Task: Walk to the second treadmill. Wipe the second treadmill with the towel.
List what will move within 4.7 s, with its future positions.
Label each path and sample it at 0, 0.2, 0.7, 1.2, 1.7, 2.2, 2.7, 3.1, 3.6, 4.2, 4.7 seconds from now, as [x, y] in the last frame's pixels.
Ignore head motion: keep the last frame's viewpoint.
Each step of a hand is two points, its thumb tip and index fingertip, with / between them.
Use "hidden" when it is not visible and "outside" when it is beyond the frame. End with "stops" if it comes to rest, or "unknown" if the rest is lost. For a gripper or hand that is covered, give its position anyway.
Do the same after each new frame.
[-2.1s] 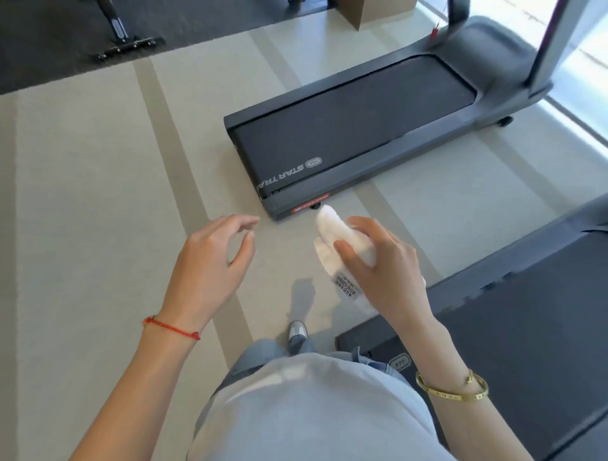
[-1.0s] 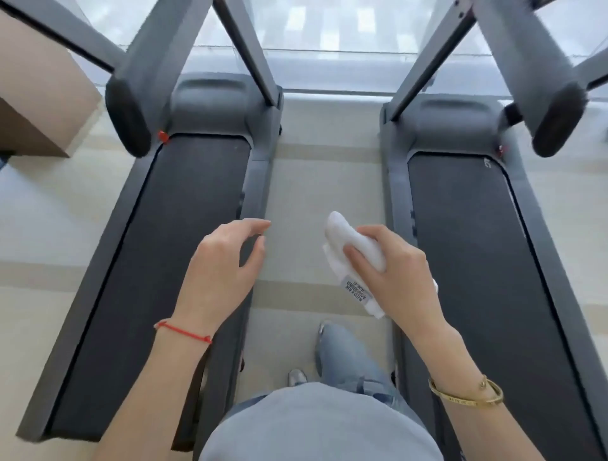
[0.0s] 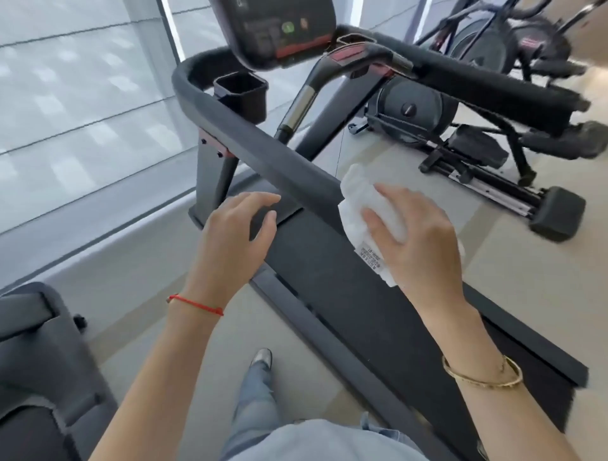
white towel: [374, 219] [366, 200] [318, 178] [348, 198] [402, 231] [393, 227] [352, 199] [291, 157] [248, 127] [242, 123] [240, 124]
left hand: [267, 214]/[276, 200] [275, 164]/[284, 153] [282, 145]/[288, 148] [312, 154]/[315, 166] [314, 154]/[308, 173] [314, 153]/[311, 171] [315, 153]/[313, 163] [245, 105]/[253, 108] [218, 97]/[226, 109] stops
right hand: [371, 208]/[378, 189] [365, 189]/[375, 178] [322, 164]/[332, 168] [358, 186]/[365, 194] [406, 221]/[416, 229] [396, 214]/[405, 225] [354, 189]/[365, 195] [287, 153]/[304, 148] [244, 123]/[262, 120] [245, 111]/[254, 122] [243, 114]/[253, 120]

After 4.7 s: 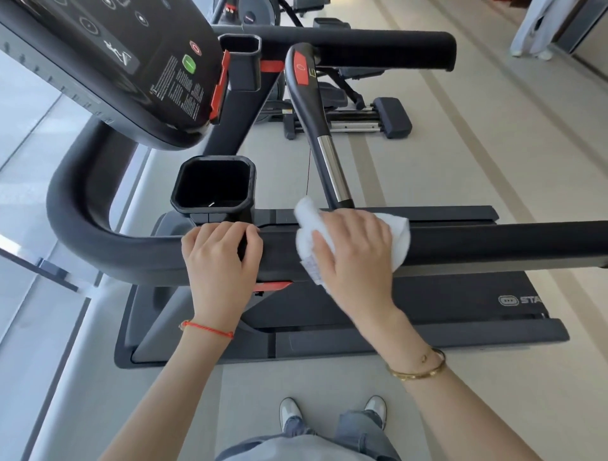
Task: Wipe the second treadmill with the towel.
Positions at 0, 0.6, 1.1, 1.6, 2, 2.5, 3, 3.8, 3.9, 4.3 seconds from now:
white towel: [319, 241] [359, 236] [428, 232] [490, 231] [508, 233] [557, 233] [565, 227] [592, 231] [602, 229] [606, 225]
left hand: [241, 226]/[250, 238] [287, 225]/[294, 234] [383, 217]/[385, 223] [437, 218]/[434, 225] [448, 221]/[440, 233] [516, 219]/[510, 228] [511, 218]/[500, 242] [524, 217]/[516, 242] [538, 215]/[529, 242] [547, 217]/[547, 244]
right hand: [323, 228]/[327, 224] [362, 220]/[367, 223] [432, 216]/[442, 231] [500, 223]/[495, 227] [519, 223]/[508, 225] [569, 227]/[557, 219] [575, 213]/[580, 228] [602, 223]/[592, 215] outside/[596, 214] [607, 211]/[601, 226]

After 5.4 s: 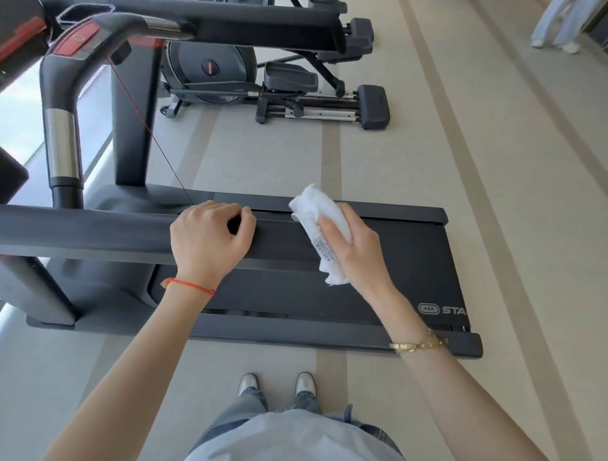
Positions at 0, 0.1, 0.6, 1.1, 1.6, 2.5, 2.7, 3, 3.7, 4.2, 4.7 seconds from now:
white towel: [323, 228] [320, 236] [285, 233] [185, 221] [90, 215] [67, 214] [104, 216] [170, 219] [309, 225] [278, 226] [236, 224]
left hand: [239, 207]/[228, 237] [239, 208]/[228, 237] [226, 207]/[221, 228] [124, 199]/[135, 209] [33, 195]/[42, 199] [18, 192]/[31, 219] [39, 190]/[42, 220] [108, 197]/[93, 227] [222, 207]/[202, 237] [215, 205]/[204, 237] [183, 205]/[192, 205]
right hand: [323, 216]/[320, 214] [316, 231]/[321, 215] [278, 232]/[285, 209] [173, 217]/[193, 200] [74, 208]/[107, 197] [51, 207]/[86, 197] [90, 210]/[121, 199] [162, 214]/[186, 202] [304, 220]/[318, 212] [278, 215]/[291, 224] [229, 215]/[246, 211]

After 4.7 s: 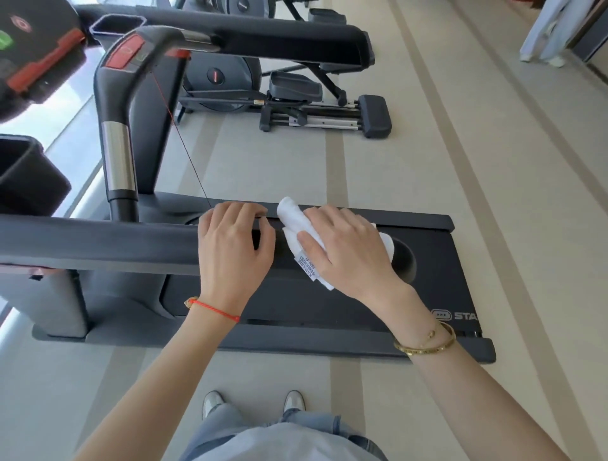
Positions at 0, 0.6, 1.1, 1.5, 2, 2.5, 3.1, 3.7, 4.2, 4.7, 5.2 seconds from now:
white towel: [308, 238] [124, 228] outside outside [49, 155] [48, 162] [40, 157] [10, 140] [26, 146] [36, 155] [55, 171]
left hand: [257, 219]/[261, 219] [63, 216]/[80, 219] outside outside outside outside outside outside outside outside outside
right hand: [306, 229]/[312, 224] [121, 229]/[139, 208] outside outside/[3, 149] [36, 127]/[52, 132] [25, 139]/[55, 141] [19, 144]/[45, 132] outside/[15, 135] [9, 138]/[29, 137] [16, 139]/[42, 146] [24, 150]/[73, 155]

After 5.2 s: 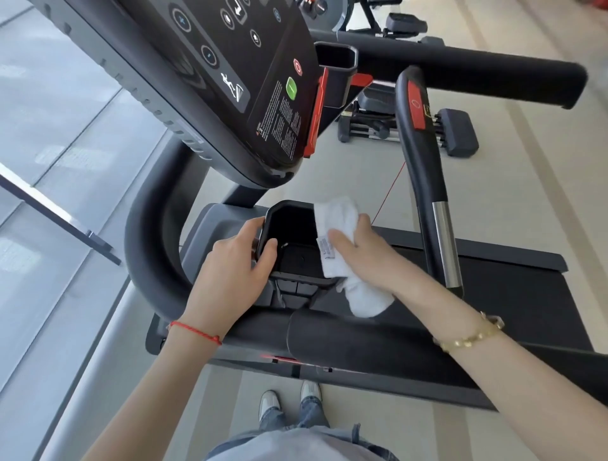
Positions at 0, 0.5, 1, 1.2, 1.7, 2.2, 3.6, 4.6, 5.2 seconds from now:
white towel: [343, 247] [346, 253] [323, 256] [284, 275] [334, 264] [332, 230] [312, 231] [299, 253] [293, 261]
left hand: [273, 238]/[267, 215] [270, 235]/[268, 217] [250, 244]/[256, 226] [238, 246]/[250, 229] [252, 243]/[258, 228] [269, 241]/[263, 219] [261, 230]/[265, 210] stops
right hand: [329, 227]/[347, 224] [328, 239]/[353, 227] [336, 279]/[334, 242] [290, 293]/[287, 255] [347, 275]/[349, 238] [329, 216]/[331, 194] [321, 230]/[302, 200] [301, 247]/[279, 239] [298, 272]/[282, 265]

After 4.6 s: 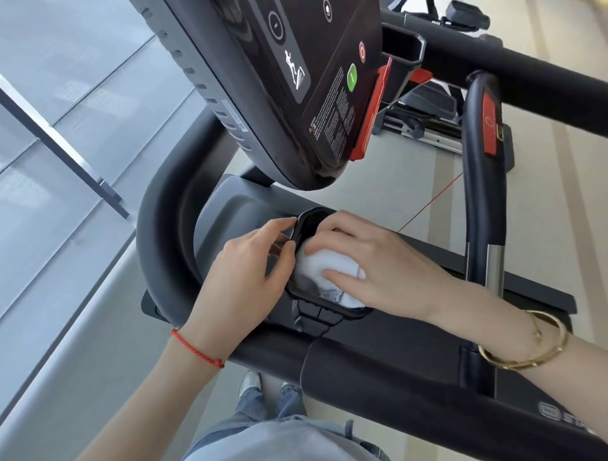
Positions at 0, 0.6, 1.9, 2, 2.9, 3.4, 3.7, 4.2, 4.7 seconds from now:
white towel: [329, 274] [317, 277] [316, 273] [317, 273] [343, 278] [346, 279] [348, 262] [332, 234] [335, 233]
left hand: [290, 244]/[298, 220] [294, 245]/[301, 220] [297, 247]/[302, 219] [297, 247]/[302, 220] [302, 255]/[300, 218] stops
right hand: [332, 268]/[309, 255] [320, 290]/[304, 278] [323, 272]/[307, 267] [322, 275]/[308, 274] [345, 302]/[337, 285] [353, 295]/[346, 284] [371, 277]/[358, 261] [368, 224]/[327, 232] [341, 245]/[329, 231]

